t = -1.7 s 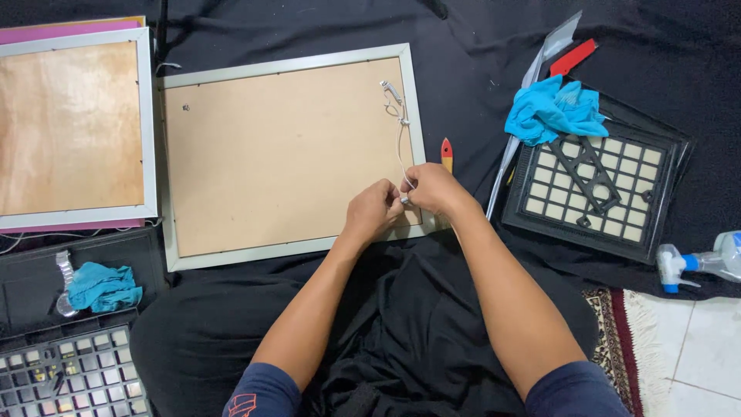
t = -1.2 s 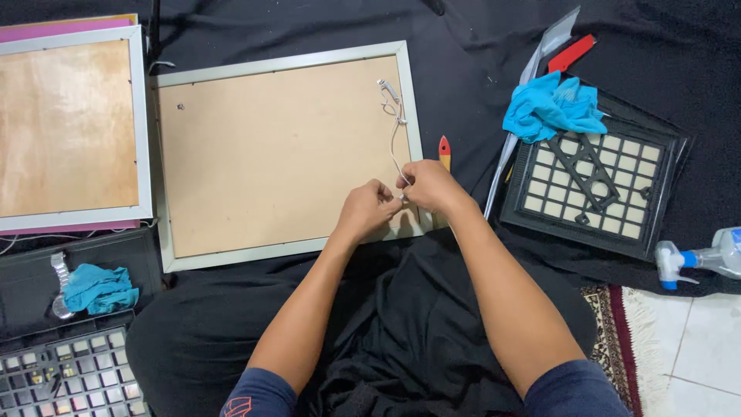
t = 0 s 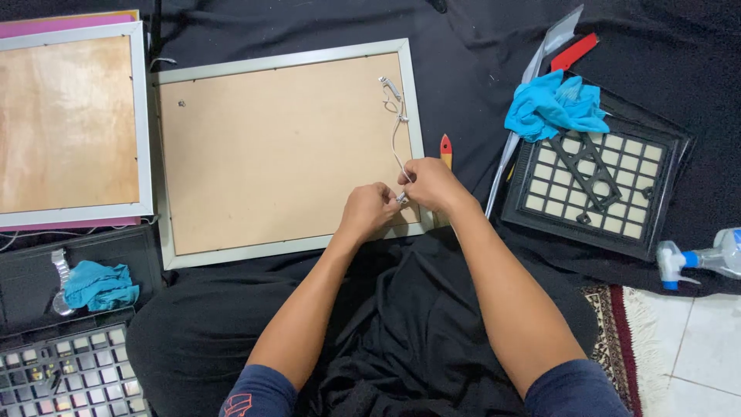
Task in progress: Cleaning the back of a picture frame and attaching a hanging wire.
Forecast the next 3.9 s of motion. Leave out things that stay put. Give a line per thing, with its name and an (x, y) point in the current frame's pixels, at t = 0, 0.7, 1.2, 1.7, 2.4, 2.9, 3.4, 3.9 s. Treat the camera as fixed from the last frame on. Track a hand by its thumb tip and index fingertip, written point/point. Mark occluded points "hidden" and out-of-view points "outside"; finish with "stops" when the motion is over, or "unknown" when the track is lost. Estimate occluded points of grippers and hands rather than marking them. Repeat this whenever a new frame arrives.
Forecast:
left hand: (393, 203)/(391, 205) (400, 207)/(395, 201) (394, 199)/(389, 206) (392, 190)/(393, 190) (399, 204)/(394, 202) (392, 208)/(388, 215) (385, 195)/(386, 192) (402, 208)/(395, 206)

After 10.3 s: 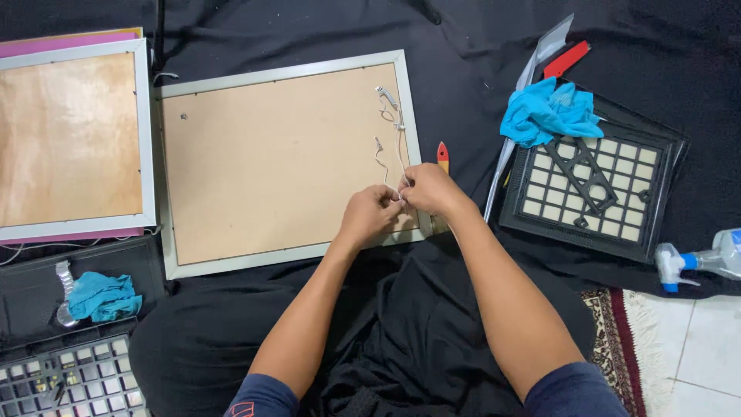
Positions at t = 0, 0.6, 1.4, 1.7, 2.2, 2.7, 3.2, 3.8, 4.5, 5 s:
white hanging cord: (401, 162) (403, 162) (403, 162) (402, 163) (404, 162) (405, 162) (400, 180) (399, 178) (394, 196) (400, 186)
left hand: (402, 209)/(396, 205) (396, 203)/(393, 204) (400, 206)/(395, 203) (396, 201)/(393, 200) (386, 201)/(383, 207) (397, 204)/(392, 212) (356, 175)/(355, 184) (396, 207)/(391, 206) (339, 146)/(339, 127) (402, 208)/(392, 206)
right hand: (405, 195)/(407, 198) (403, 195)/(406, 198) (404, 197)/(407, 198) (403, 198)/(406, 199) (406, 194)/(404, 197) (409, 194)/(403, 196) (410, 185)/(403, 189) (409, 183)/(404, 185) (410, 181)/(402, 183) (408, 179)/(402, 179)

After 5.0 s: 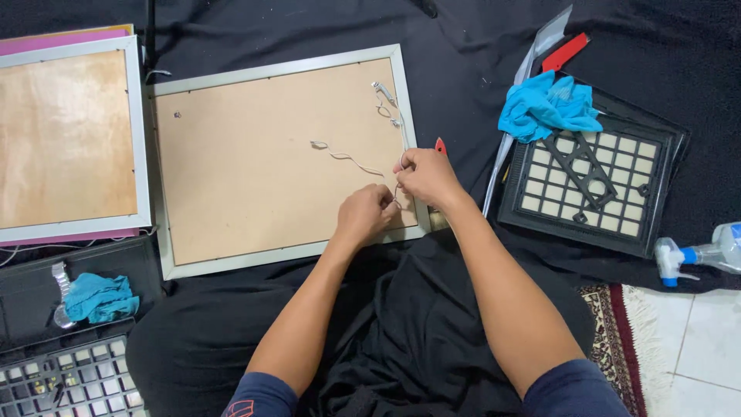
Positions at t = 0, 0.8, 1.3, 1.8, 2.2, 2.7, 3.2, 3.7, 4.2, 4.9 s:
white hanging cord: (396, 185) (400, 163) (419, 145) (339, 178) (276, 175) (295, 127) stops
left hand: (398, 207)/(388, 205) (364, 174)/(341, 142) (313, 142)/(322, 139) (318, 146)/(336, 158) (195, 165)/(194, 162) (323, 211)/(303, 178) (368, 249)/(357, 237) (388, 309)/(384, 276) (389, 292)/(390, 276) (354, 193)/(342, 173)
right hand: (404, 178)/(399, 177) (416, 145)/(405, 135) (472, 95)/(461, 97) (351, 232)/(334, 201) (396, 206)/(396, 194) (396, 220)/(401, 211) (387, 233)/(393, 220) (359, 249)/(368, 226) (313, 284)/(315, 253) (384, 176)/(381, 158)

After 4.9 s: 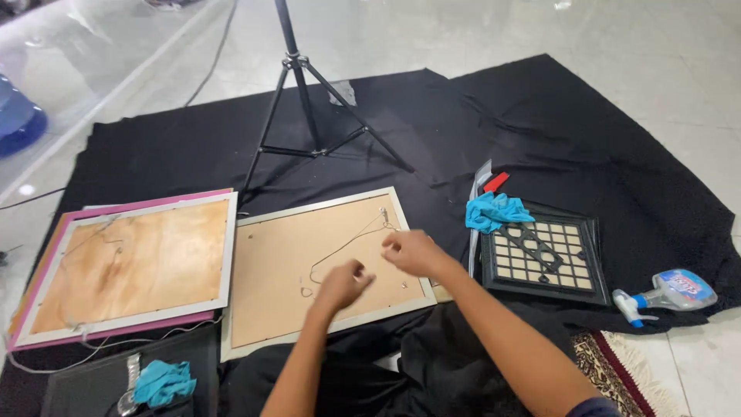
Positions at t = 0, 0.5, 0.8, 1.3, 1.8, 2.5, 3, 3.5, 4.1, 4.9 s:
white hanging cord: (333, 253) (333, 253) (333, 253) (351, 263) (364, 277) (366, 267) (350, 250) (381, 261) (379, 275) (379, 274)
left hand: (371, 279)/(361, 272) (362, 266)/(349, 253) (362, 266)/(355, 260) (356, 266)/(348, 253) (361, 279)/(358, 283) (378, 239)/(375, 243) (359, 229)/(362, 232) (391, 256)/(388, 262) (384, 243)/(379, 243) (380, 246)/(375, 247)
right hand: (389, 254)/(386, 249) (409, 248)/(419, 239) (406, 256)/(420, 248) (407, 262)/(421, 258) (407, 262)/(421, 262) (391, 271)/(391, 269) (381, 268)/(379, 265) (390, 245)/(387, 246) (386, 280)/(384, 284) (397, 263)/(396, 269)

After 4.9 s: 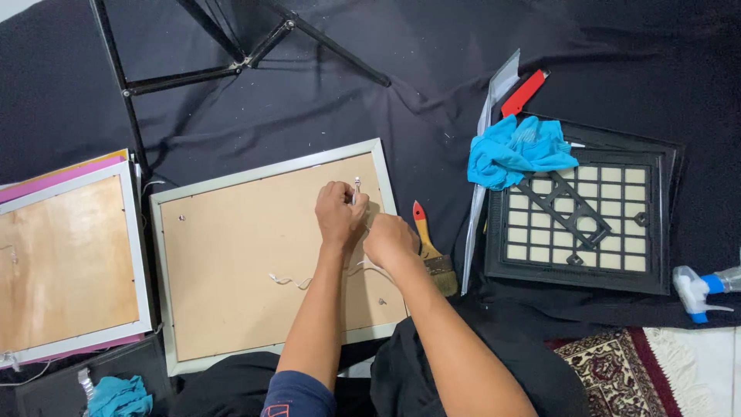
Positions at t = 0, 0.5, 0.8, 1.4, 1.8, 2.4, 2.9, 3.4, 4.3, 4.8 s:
white hanging cord: (359, 243) (354, 241) (357, 229) (366, 222) (360, 224) (363, 231) (361, 228) (359, 230) (369, 241) (368, 239)
left hand: (359, 195)/(352, 197) (349, 206)/(348, 214) (357, 232)/(359, 235) (369, 236)/(367, 243) (356, 206)/(358, 202) (356, 205)/(360, 203) (354, 211)/(364, 205) (354, 210)/(362, 215) (363, 216)/(368, 214) (360, 215)/(366, 209)
right hand: (379, 239)/(381, 238) (370, 227)/(366, 220) (364, 215)/(364, 214) (375, 216)/(377, 216) (370, 216)/(367, 213) (373, 224)/(371, 219) (370, 219)/(363, 214) (370, 223)/(357, 228) (379, 213)/(380, 211) (379, 214)/(378, 212)

